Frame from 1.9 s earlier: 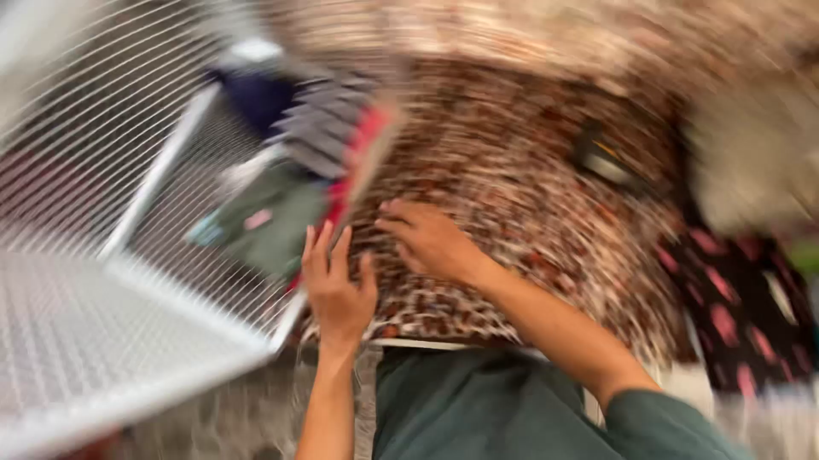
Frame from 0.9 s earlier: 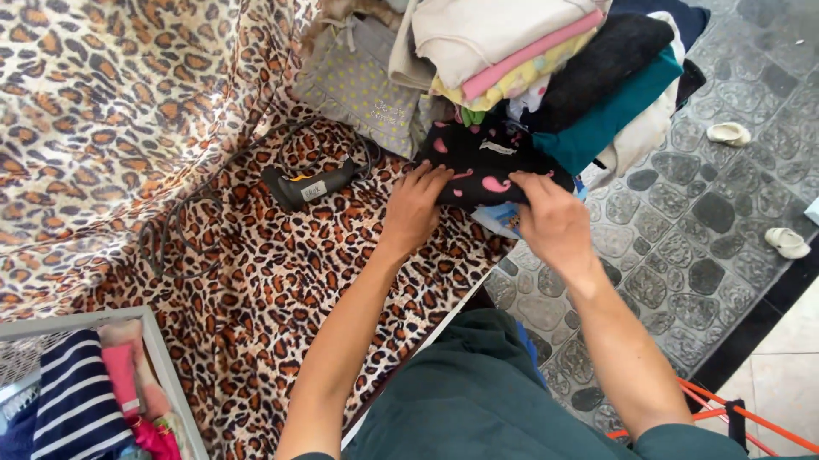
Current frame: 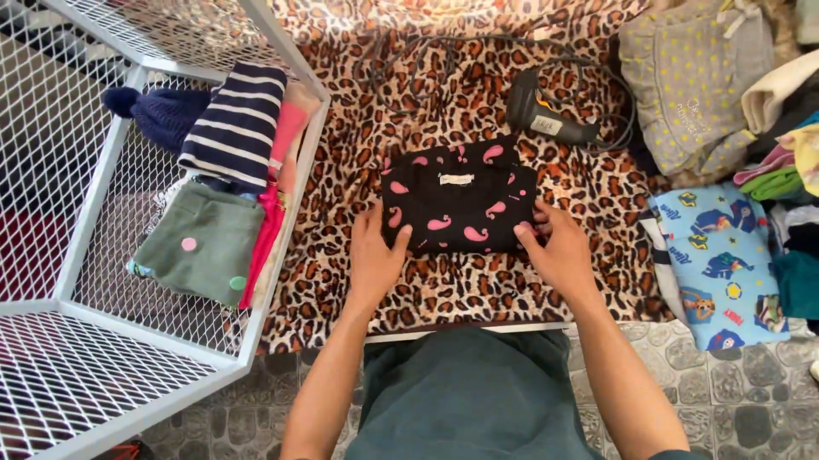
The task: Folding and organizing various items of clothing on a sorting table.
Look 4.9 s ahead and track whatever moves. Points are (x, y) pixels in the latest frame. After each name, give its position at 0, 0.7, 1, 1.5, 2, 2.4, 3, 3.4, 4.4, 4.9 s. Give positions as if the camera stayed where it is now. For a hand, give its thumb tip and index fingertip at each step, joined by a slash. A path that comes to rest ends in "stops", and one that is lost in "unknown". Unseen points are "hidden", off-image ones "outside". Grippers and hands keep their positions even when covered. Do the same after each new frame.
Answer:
black garment with pink paisley print: (458, 201) (460, 198) (465, 203) (464, 213) (466, 207) (454, 193) (457, 224) (452, 222) (485, 217) (479, 224)
left hand: (408, 231)/(380, 206) (402, 225)/(407, 192) (411, 225)/(408, 224) (427, 261)/(422, 212) (421, 223)/(392, 175) (429, 260)/(383, 215) (398, 247)/(375, 234) (376, 140)/(382, 146) (372, 198)/(371, 187) (414, 220)/(392, 175)
right hand: (519, 227)/(539, 207) (518, 217)/(526, 200) (520, 222)/(530, 219) (516, 261)/(525, 222) (508, 206)/(529, 170) (496, 251)/(529, 214) (527, 224)/(537, 221) (504, 180)/(499, 170) (629, 236)/(613, 224) (577, 190)/(612, 156)

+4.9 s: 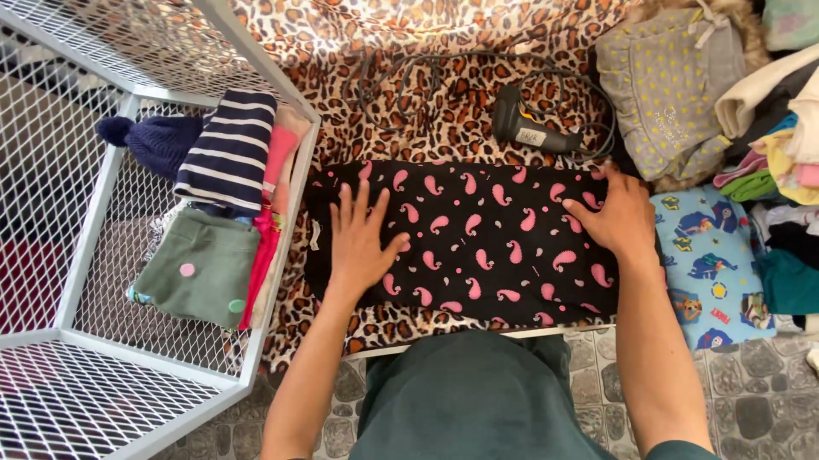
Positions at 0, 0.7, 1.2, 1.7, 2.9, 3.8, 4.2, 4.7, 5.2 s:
black garment with pink paisley print: (473, 243) (475, 239) (488, 186) (475, 201) (487, 250) (472, 229) (462, 236) (482, 234) (478, 239)
left hand: (407, 237)/(385, 191) (373, 229)/(356, 172) (342, 174)/(325, 176) (367, 262)/(387, 204) (358, 223)/(325, 193) (358, 199)/(316, 157) (367, 299)/(337, 253) (473, 217)/(465, 171) (483, 197)/(467, 155)
right hand: (567, 207)/(600, 174) (572, 235)/(607, 177) (657, 184)/(669, 203) (571, 245)/(554, 211) (599, 246)/(625, 222) (572, 205)/(599, 165) (600, 251)/(604, 228) (521, 226)/(520, 210) (591, 164)/(606, 148)

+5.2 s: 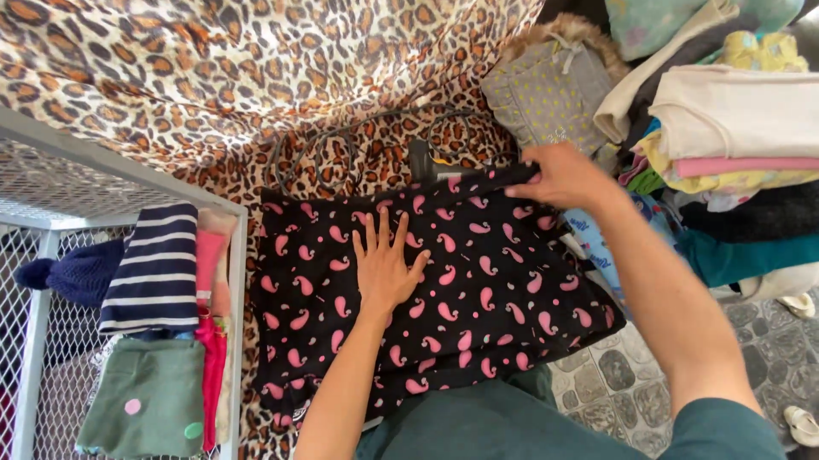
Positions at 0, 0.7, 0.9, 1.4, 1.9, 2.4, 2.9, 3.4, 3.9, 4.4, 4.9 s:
black garment with pink paisley print: (435, 291) (436, 282) (436, 282) (436, 282) (436, 282) (436, 282) (436, 282) (431, 283) (437, 293) (425, 318) (431, 318)
left hand: (429, 250)/(403, 214) (430, 250)/(405, 215) (430, 248)/(405, 213) (430, 251)/(405, 212) (430, 254)/(405, 217) (434, 252)/(406, 214) (379, 291)/(348, 260) (322, 237)/(318, 192) (308, 224)/(312, 222) (299, 340)/(298, 324) (297, 294)/(301, 279)
right hand: (514, 195)/(523, 177) (459, 246)/(469, 207) (512, 222)/(537, 184) (524, 215)/(532, 194) (511, 217)/(539, 182) (485, 241)/(503, 199) (453, 270)/(450, 231) (506, 178)/(498, 144) (514, 170)/(514, 174) (560, 238)/(553, 225) (531, 236)/(533, 228)

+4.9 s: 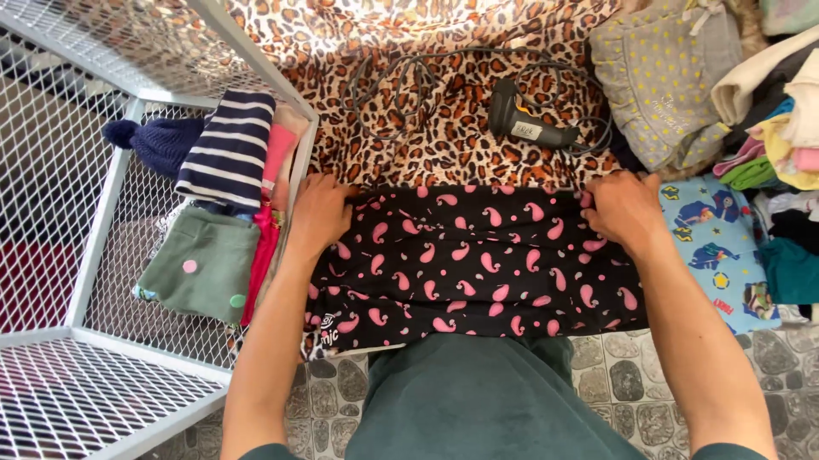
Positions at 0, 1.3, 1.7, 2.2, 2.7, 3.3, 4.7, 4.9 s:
black garment with pink paisley print: (471, 262) (471, 232) (474, 229) (479, 222) (488, 215) (477, 228) stops
left hand: (347, 205)/(353, 192) (439, 173)/(438, 152) (442, 171)/(439, 155) (443, 171)/(440, 155) (440, 169)/(437, 152) (434, 172)/(430, 153) (357, 192)/(325, 147) (367, 190)/(345, 154)
right hand: (592, 212)/(597, 206) (589, 179)/(613, 170) (582, 183)/(596, 193) (625, 184)/(613, 175) (663, 181)/(676, 172) (518, 198)/(530, 161) (406, 189)/(412, 177) (425, 195)/(427, 176)

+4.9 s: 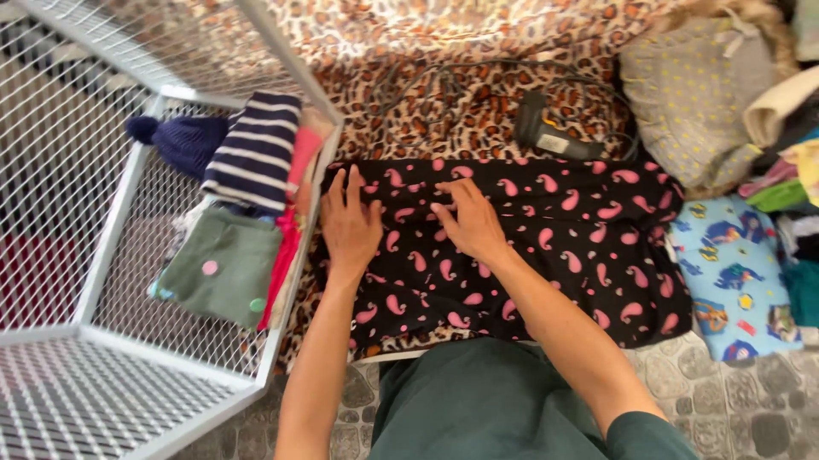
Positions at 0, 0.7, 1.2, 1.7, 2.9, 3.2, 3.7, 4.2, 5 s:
black garment with pink paisley print: (502, 249) (476, 258) (474, 244) (471, 242) (470, 238) (469, 237) (475, 215) (474, 224) (487, 228)
left hand: (376, 204)/(355, 169) (326, 182)/(327, 176) (322, 188)/(326, 180) (394, 233)/(374, 254) (358, 331)/(371, 327) (372, 338)/(379, 329) (352, 268)/(314, 251) (319, 310)/(318, 293) (363, 282)/(351, 277)
right hand: (436, 209)/(438, 190) (600, 174)/(602, 167) (567, 132)/(602, 138) (531, 204)/(547, 196) (580, 324)/(571, 303) (664, 310)/(651, 303) (652, 249)/(683, 233) (672, 263)/(677, 258) (391, 268)/(395, 229)

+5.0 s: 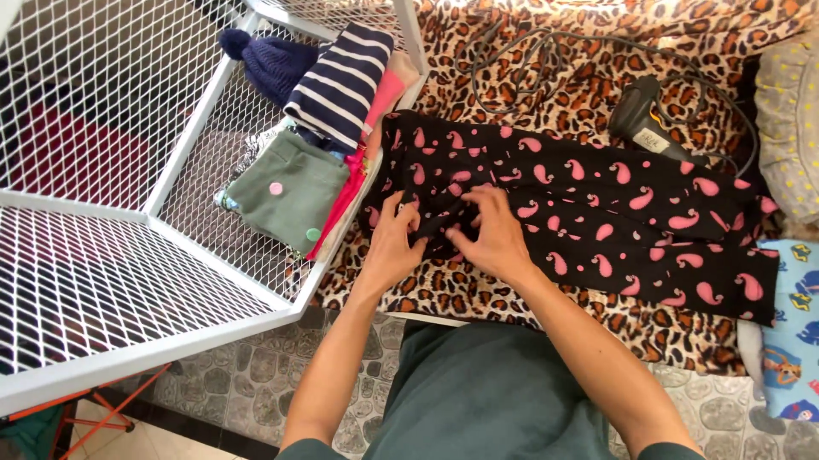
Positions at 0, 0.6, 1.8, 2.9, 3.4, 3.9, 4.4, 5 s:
black garment with pink paisley print: (563, 215) (578, 209) (578, 209) (578, 209) (552, 201) (559, 209) stops
left hand: (423, 240)/(414, 232) (424, 175)/(409, 140) (518, 241)/(529, 194) (547, 266)/(556, 220) (523, 218)/(519, 213) (460, 226)/(443, 183) (465, 229)/(446, 178) (417, 199)/(414, 176)
right hand: (453, 233)/(465, 196) (481, 199)/(501, 180) (607, 257)/(611, 240) (678, 252)/(670, 235) (729, 261)/(738, 243) (574, 253)/(600, 223) (477, 178)/(485, 152) (474, 173)/(484, 157)

